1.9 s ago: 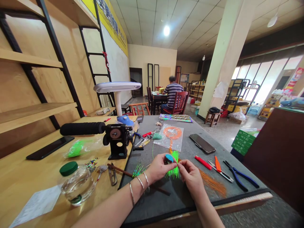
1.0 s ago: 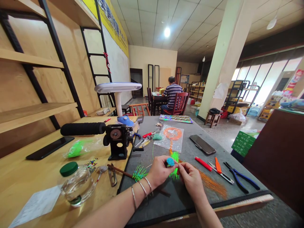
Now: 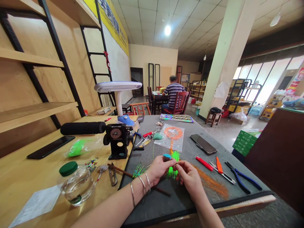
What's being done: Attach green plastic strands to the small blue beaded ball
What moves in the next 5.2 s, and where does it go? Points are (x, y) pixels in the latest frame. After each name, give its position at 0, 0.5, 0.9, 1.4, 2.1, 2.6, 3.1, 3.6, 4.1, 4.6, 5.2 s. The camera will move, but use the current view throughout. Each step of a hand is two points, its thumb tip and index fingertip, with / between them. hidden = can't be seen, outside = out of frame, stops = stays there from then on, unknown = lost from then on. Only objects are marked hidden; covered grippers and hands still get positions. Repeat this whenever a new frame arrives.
small blue beaded ball: (167, 156) (168, 158) (171, 160) (167, 156) (163, 153) (165, 154) (167, 155) (166, 154) (165, 153) (172, 161) (167, 156)
orange-handled awl: (219, 165) (219, 165) (219, 165) (219, 164) (180, 159) (179, 163) (177, 166) (178, 168) (176, 167) (178, 170) (177, 166)
left hand: (179, 161)/(175, 165) (180, 162)/(175, 167) (181, 166)/(177, 168) (178, 160)/(173, 163) (174, 155)/(170, 159) (176, 156)/(172, 161) (176, 159)/(173, 162) (175, 158)/(171, 162) (176, 160)/(169, 163) (170, 165)/(174, 164) (177, 159)/(172, 163)
right hand: (175, 164)/(175, 166) (174, 167)/(178, 173) (179, 167)/(181, 172) (216, 160)/(223, 166) (181, 160)/(180, 165) (178, 163)/(176, 160) (175, 165)/(174, 164) (176, 169)/(173, 166) (177, 169)/(174, 164) (176, 170)/(174, 167) (176, 167)/(176, 170)

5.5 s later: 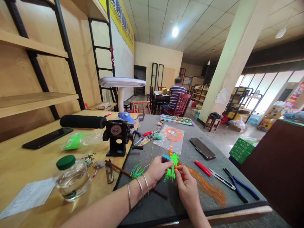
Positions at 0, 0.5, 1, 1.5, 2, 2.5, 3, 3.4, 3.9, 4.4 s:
small blue beaded ball: (165, 157) (167, 159) (172, 164) (173, 169) (172, 165) (170, 164) (169, 162) (168, 161) (167, 159) (167, 158)
orange-handled awl: (177, 168) (180, 168) (184, 180) (186, 183) (191, 173) (192, 160) stops
blue-handled pliers: (238, 184) (238, 184) (238, 184) (238, 184) (238, 184) (238, 184) (234, 180) (237, 183) (253, 190) (190, 182)
left hand: (177, 161)/(171, 165) (179, 163)/(174, 167) (182, 178)/(182, 174) (183, 181)/(183, 179) (183, 175)/(179, 177) (183, 172)/(177, 175) (182, 171)/(177, 173) (182, 169)/(177, 172) (181, 166)/(176, 168) (180, 165)/(176, 168)
right hand: (174, 170)/(173, 173) (179, 169)/(177, 172) (181, 180)/(182, 186) (185, 182)/(185, 189) (191, 175)/(189, 179) (193, 163)/(189, 157) (231, 180)/(236, 179) (237, 190)/(240, 183) (247, 185)/(240, 178) (188, 189)/(186, 177)

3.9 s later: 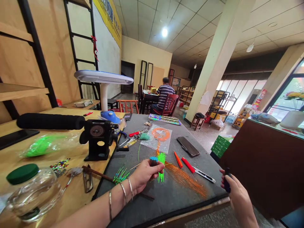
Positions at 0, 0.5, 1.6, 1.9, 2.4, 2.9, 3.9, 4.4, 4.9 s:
small blue beaded ball: (154, 159) (153, 158) (159, 164) (159, 164) (160, 167) (158, 166) stops
blue-handled pliers: (228, 180) (175, 180) (179, 176) (177, 176) (216, 173) (219, 176) stops
silver thread snips: (205, 175) (205, 175) (205, 175) (205, 175) (205, 175) (199, 170) (168, 174) (167, 173) (170, 172)
left hand: (167, 165)/(163, 167) (167, 164)/(163, 167) (171, 175)/(168, 174) (169, 174)/(166, 175) (170, 173)/(164, 177) (171, 171)/(166, 175) (170, 169)/(166, 175) stops
right hand: (223, 175)/(218, 171) (174, 186)/(172, 175) (177, 180)/(174, 177) (177, 181)/(174, 178) (215, 172)/(217, 170) (204, 172)/(204, 174) (168, 177)/(170, 184) (169, 176)/(172, 186) (173, 173)/(176, 185)

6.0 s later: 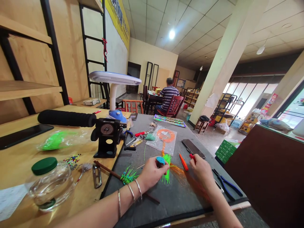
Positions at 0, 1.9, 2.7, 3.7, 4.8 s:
red lighter: (192, 157) (179, 173) (196, 168) (197, 172) (197, 172)
left hand: (169, 166)/(167, 169) (172, 167)/(169, 170) (172, 167)/(168, 170) (169, 171)/(166, 168) (170, 173)/(169, 171)
right hand: (192, 160)/(191, 163) (180, 161)/(177, 176) (194, 166)/(194, 169) (172, 174)/(167, 169) (172, 173)/(171, 174)

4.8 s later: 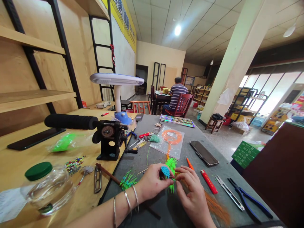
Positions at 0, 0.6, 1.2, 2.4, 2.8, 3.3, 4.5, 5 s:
small blue beaded ball: (165, 172) (165, 172) (165, 174) (148, 191) (147, 189) (148, 193) (166, 168) (158, 154)
left hand: (174, 182)/(173, 179) (175, 182)/(173, 180) (175, 185)/(172, 184) (145, 196)/(146, 201) (144, 194)/(146, 199) (154, 208)/(146, 199) (162, 169)/(163, 172) (168, 165)/(164, 166)
right hand: (177, 182)/(176, 183) (178, 182)/(177, 184) (177, 183)/(173, 182) (173, 197)/(166, 198) (169, 196)/(163, 199) (164, 191)/(159, 191) (157, 217)/(158, 220) (192, 170)/(191, 173)

